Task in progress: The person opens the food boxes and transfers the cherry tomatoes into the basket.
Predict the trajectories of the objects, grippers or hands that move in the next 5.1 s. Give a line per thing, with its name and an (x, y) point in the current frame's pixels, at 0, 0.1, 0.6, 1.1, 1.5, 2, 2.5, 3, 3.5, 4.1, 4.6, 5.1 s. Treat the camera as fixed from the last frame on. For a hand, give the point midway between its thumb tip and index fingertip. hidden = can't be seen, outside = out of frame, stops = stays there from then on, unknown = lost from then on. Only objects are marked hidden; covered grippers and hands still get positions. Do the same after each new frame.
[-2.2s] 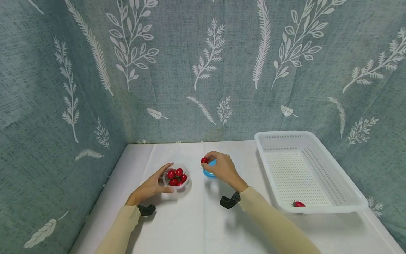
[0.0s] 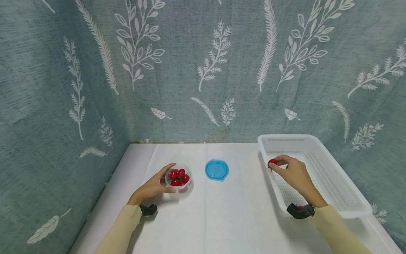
red cherry tomato: (272, 163) (276, 166) (285, 175) (279, 181) stops
right hand: (265, 163) (268, 165) (276, 175) (281, 175) (273, 172) (260, 165) (244, 161) (227, 161) (212, 165) (194, 170) (181, 175) (176, 176)

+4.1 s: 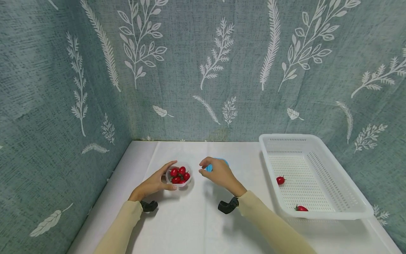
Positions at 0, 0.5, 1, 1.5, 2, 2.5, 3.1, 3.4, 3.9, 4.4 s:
red cherry tomato: (182, 171) (182, 171) (182, 171) (182, 171) (180, 174) (180, 174) (180, 175) (182, 174) (184, 171) (190, 167)
right hand: (194, 168) (181, 173) (176, 174) (176, 173) (174, 174) (176, 175) (178, 178) (177, 176) (179, 173) (184, 169)

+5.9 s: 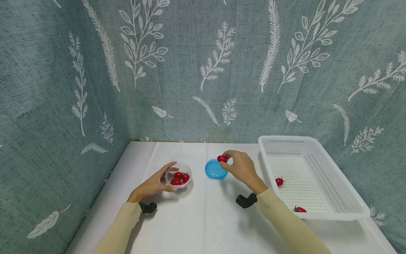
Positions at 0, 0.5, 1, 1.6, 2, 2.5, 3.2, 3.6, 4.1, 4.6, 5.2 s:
red cherry tomato: (222, 159) (235, 160) (253, 163) (272, 166) (281, 170) (284, 179) stops
right hand: (216, 160) (229, 160) (247, 165) (265, 168) (274, 172) (276, 172) (261, 166) (248, 166) (230, 165) (213, 168) (192, 173)

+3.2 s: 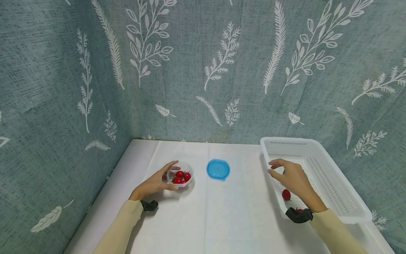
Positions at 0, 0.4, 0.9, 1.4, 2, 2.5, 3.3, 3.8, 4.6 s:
right hand: (263, 167) (250, 166) (232, 165) (216, 167) (194, 172) (182, 175) (175, 178) (175, 178) (170, 181)

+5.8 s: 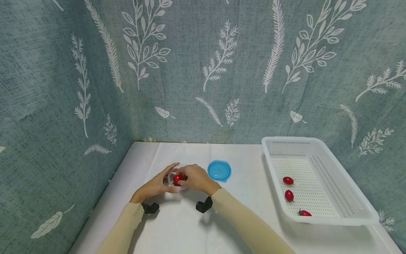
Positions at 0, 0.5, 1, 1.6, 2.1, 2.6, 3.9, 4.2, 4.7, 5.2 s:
red cherry tomato: (178, 179) (183, 176) (188, 173) (200, 167) (215, 164) (232, 161) (285, 170) (291, 175) (294, 183) (290, 187)
right hand: (173, 178) (178, 176) (181, 175) (194, 169) (209, 165) (226, 162) (277, 171) (284, 176) (289, 182) (284, 177)

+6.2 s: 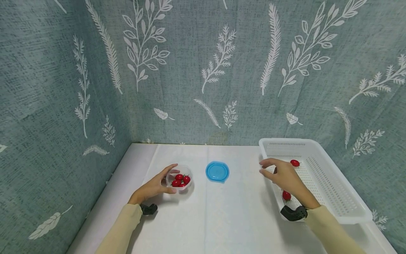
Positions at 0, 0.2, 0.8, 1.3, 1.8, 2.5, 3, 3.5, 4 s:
right hand: (254, 167) (249, 168) (229, 168) (212, 169) (192, 173) (180, 178) (177, 180) (175, 180) (170, 183)

